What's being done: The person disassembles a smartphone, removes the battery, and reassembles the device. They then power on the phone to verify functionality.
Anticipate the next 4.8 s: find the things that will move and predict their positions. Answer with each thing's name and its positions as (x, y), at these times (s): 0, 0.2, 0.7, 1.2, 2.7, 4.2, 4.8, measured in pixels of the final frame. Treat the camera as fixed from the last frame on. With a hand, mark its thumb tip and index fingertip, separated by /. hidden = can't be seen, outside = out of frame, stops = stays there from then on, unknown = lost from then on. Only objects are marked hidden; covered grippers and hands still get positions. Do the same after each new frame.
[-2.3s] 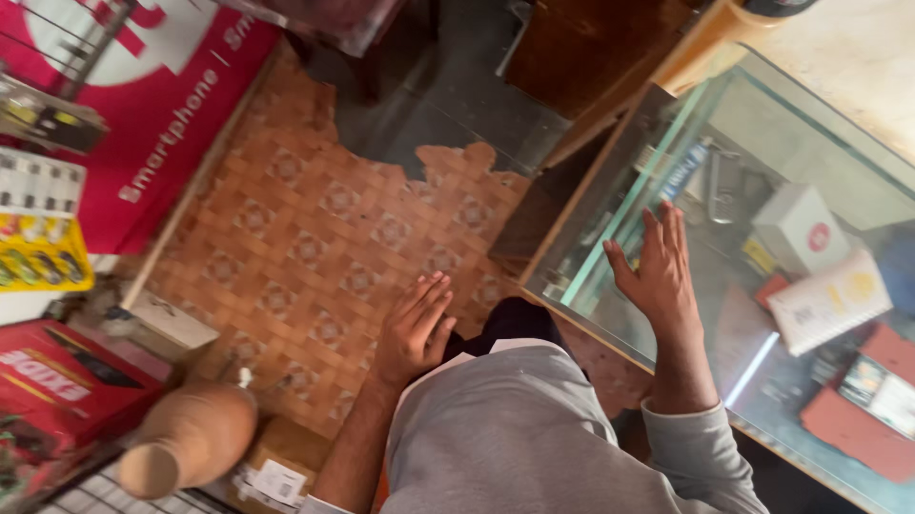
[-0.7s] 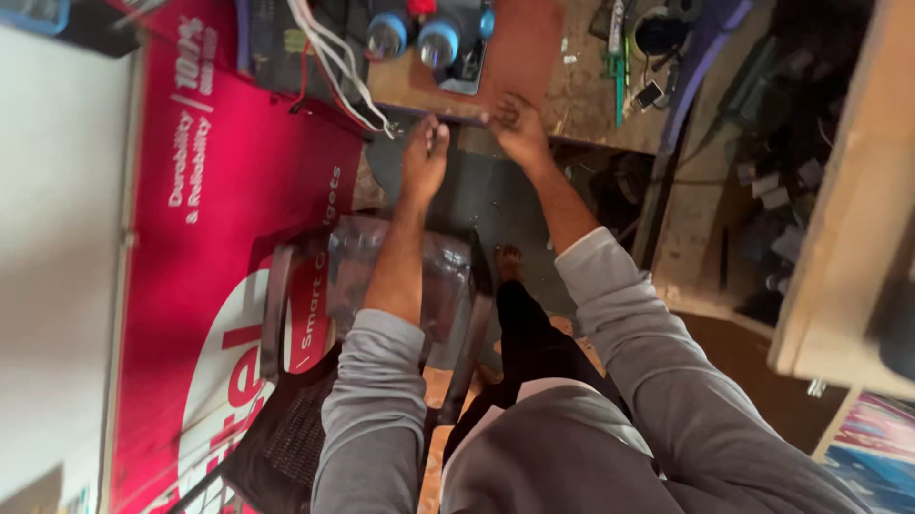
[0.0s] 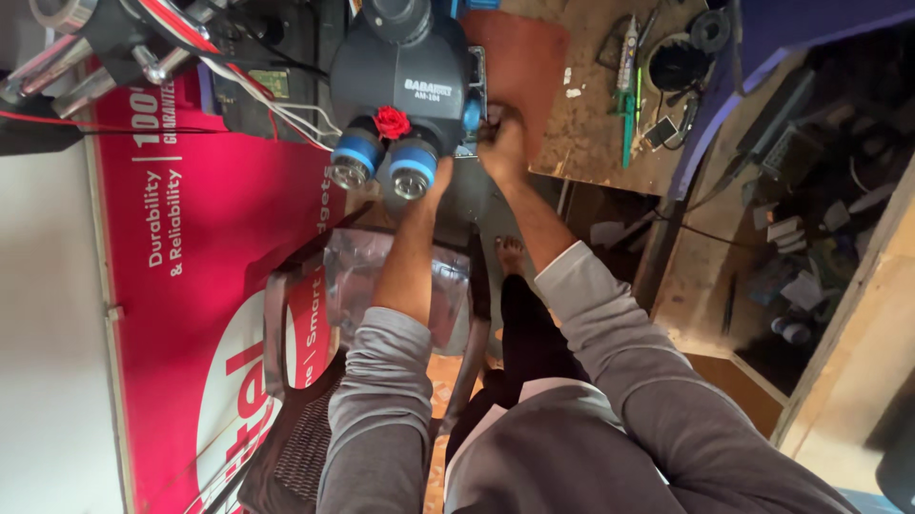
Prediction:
dark phone back cover with loose parts: (473, 97) (463, 114) (577, 298) outside outside outside outside
hollow silver phone frame: hidden (464, 112) (570, 274) outside outside outside outside
left hand: (447, 109)/(435, 89) (444, 135)/(436, 110) (538, 302)/(538, 270) outside outside outside outside
right hand: (484, 117)/(482, 101) (484, 130)/(489, 119) (598, 315)/(606, 303) outside outside outside outside

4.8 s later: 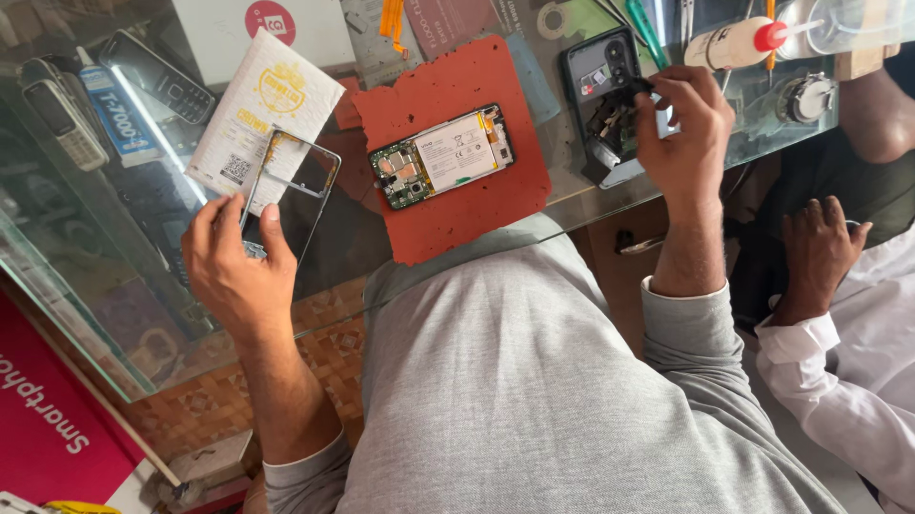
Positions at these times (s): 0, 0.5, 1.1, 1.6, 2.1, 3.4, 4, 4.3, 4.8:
opened smartphone with white battery: (442, 156) (442, 156) (451, 164) (438, 163) (458, 160) (443, 170) (456, 189) (476, 230) (479, 234)
small green circuit board: hidden hidden hidden (617, 135) (617, 135) (606, 165) (520, 149) (508, 152) (496, 173)
left hand: (270, 211)/(240, 203) (458, 202)/(416, 137) (480, 197)/(449, 131) (571, 154)/(568, 108) (504, 182)/(445, 93) (456, 156)/(445, 126) (445, 149)/(432, 90) (460, 169)/(470, 138) (464, 183)/(483, 146)
right hand: (646, 96)/(651, 88) (627, 116)/(633, 95) (635, 106)/(641, 96) (626, 105)/(640, 100) (636, 105)/(633, 92) (619, 147)/(625, 140) (537, 160)/(546, 147) (530, 168)/(537, 151) (521, 185)/(528, 170)

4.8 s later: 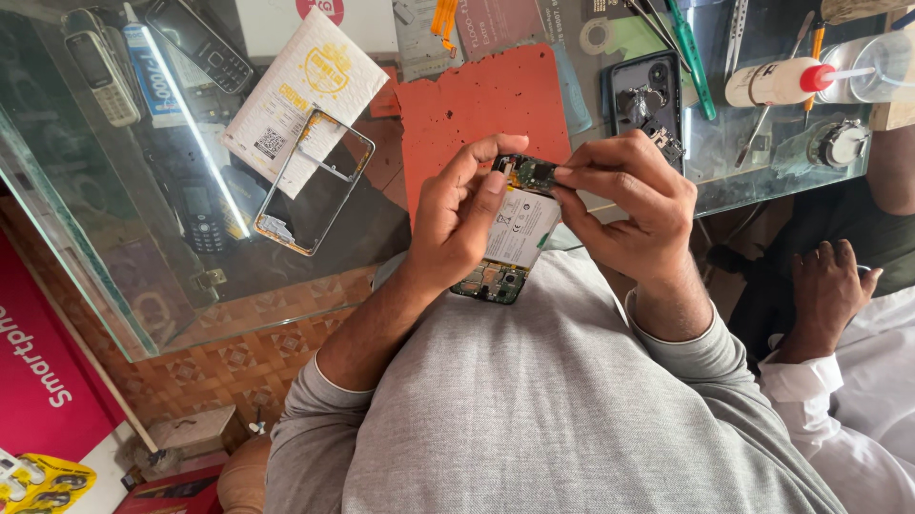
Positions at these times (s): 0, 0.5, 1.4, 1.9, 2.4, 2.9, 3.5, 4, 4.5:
opened smartphone with white battery: (510, 228) (509, 233) (521, 241) (536, 245) (542, 247) (530, 242) stops
small green circuit board: (533, 171) (524, 176) (535, 185) (553, 200) (559, 206) (543, 192) stops
left hand: (500, 177)/(521, 144) (496, 174)/(527, 148) (525, 194)/(543, 158) (530, 209)/(543, 185) (537, 213)/(545, 206) (522, 198)/(536, 164) (521, 190)/(536, 160) stops
right hand: (553, 186)/(565, 172) (539, 185)/(554, 187) (546, 201)/(559, 184) (551, 214)/(592, 197) (567, 216)/(590, 191) (560, 202)/(578, 186) (553, 202)/(577, 189) (553, 202)/(579, 180) (545, 220)/(559, 191)

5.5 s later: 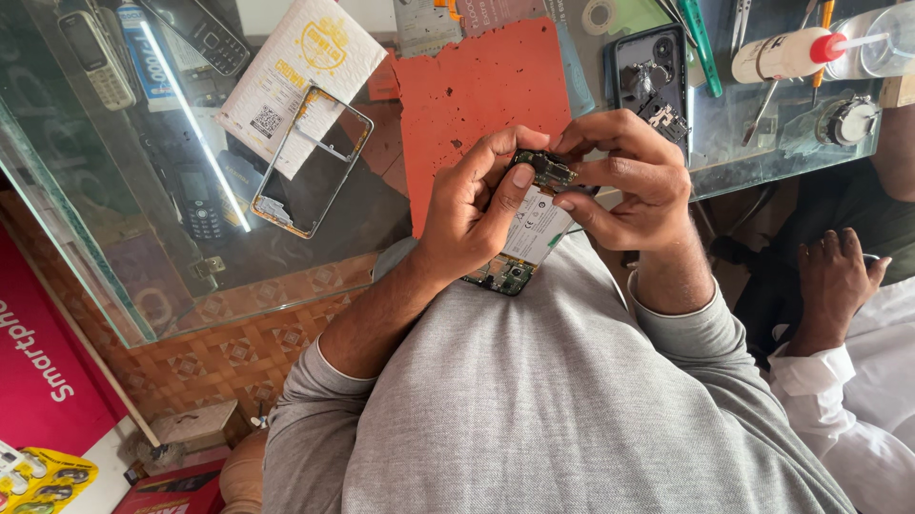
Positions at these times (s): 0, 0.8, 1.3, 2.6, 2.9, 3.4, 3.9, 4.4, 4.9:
opened smartphone with white battery: (526, 224) (527, 226) (527, 225) (534, 226) (539, 227) (552, 229) (555, 226) (559, 233) (560, 236)
small green circuit board: (548, 170) (550, 170) (550, 169) (552, 169) (556, 169) (571, 181) stops
left hand: (529, 173)/(540, 142) (530, 171)/(546, 149) (531, 171)/(545, 149) (535, 172)/(548, 137) (540, 174)/(555, 143) (550, 178)/(559, 157) (545, 187)/(561, 161) (553, 196)/(568, 184) (554, 202)/(580, 180)
right hand: (551, 200)/(568, 174) (558, 196)/(569, 177) (553, 193)/(556, 182) (585, 176)/(582, 166) (577, 177)/(585, 177) (584, 191)/(602, 161) (582, 192)/(602, 173) (577, 193)/(591, 176) (575, 192)/(583, 167)

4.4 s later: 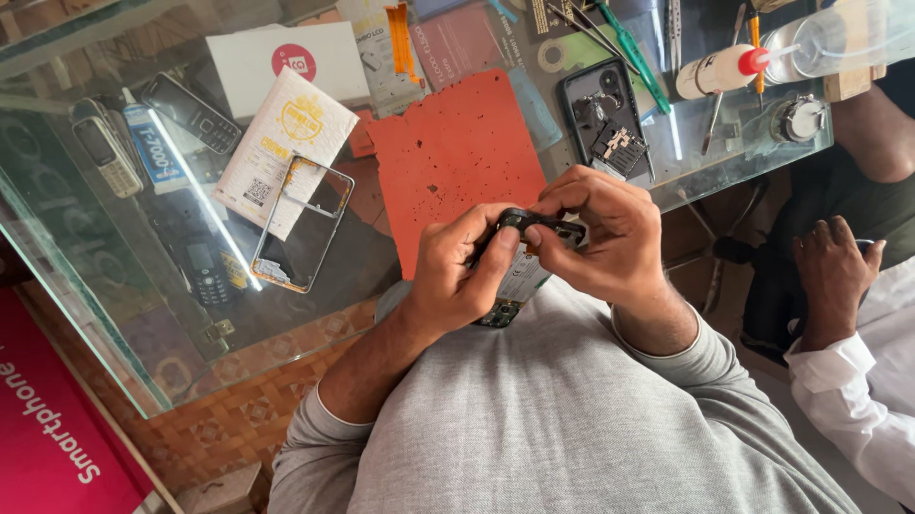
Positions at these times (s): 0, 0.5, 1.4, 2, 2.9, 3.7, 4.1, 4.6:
opened smartphone with white battery: (522, 267) (522, 270) (511, 265) (509, 263) (499, 261) stops
small green circuit board: (525, 221) (525, 221) (514, 212) (510, 209) (501, 202) stops
left hand: (510, 234)/(523, 222) (511, 240)/(532, 217) (499, 222)/(524, 211) (501, 218)/(519, 202) (489, 212)/(512, 194) (485, 210)/(508, 188) stops
right hand: (534, 228)/(543, 211) (531, 228)/(534, 204) (524, 224)/(522, 216) (514, 217)/(522, 196) (513, 212)/(513, 211) (517, 214)/(520, 202) (512, 214)/(511, 196) (513, 214)/(514, 208)

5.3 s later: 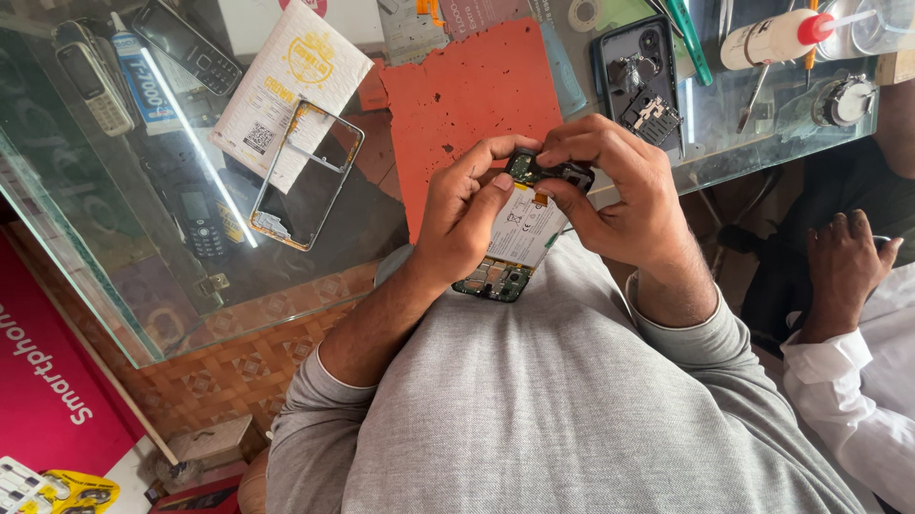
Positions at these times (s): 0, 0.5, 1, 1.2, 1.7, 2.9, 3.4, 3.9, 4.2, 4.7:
opened smartphone with white battery: (520, 226) (519, 224) (519, 225) (520, 227) (544, 226) (558, 247) (551, 233) (545, 232) (544, 236) (530, 227)
small green circuit board: (526, 166) (523, 164) (524, 163) (523, 164) (547, 196) (561, 235) (549, 222) (540, 213) (533, 206) (524, 189)
left hand: (507, 177)/(535, 147) (503, 177)/(533, 146) (509, 175)/(535, 145) (511, 178)/(535, 148) (533, 215)/(541, 177) (553, 249)/(551, 207) (535, 235)/(545, 203) (524, 225)/(538, 200) (517, 213)/(529, 197) (511, 203)/(515, 163)
right hand: (539, 183)/(549, 160) (540, 181)/(539, 172) (539, 178)/(540, 172) (539, 180)/(538, 171) (563, 209)/(574, 178) (560, 238)/(578, 209) (568, 223)/(575, 203) (558, 217)/(567, 198) (584, 222)/(569, 189) (561, 204)/(574, 175)

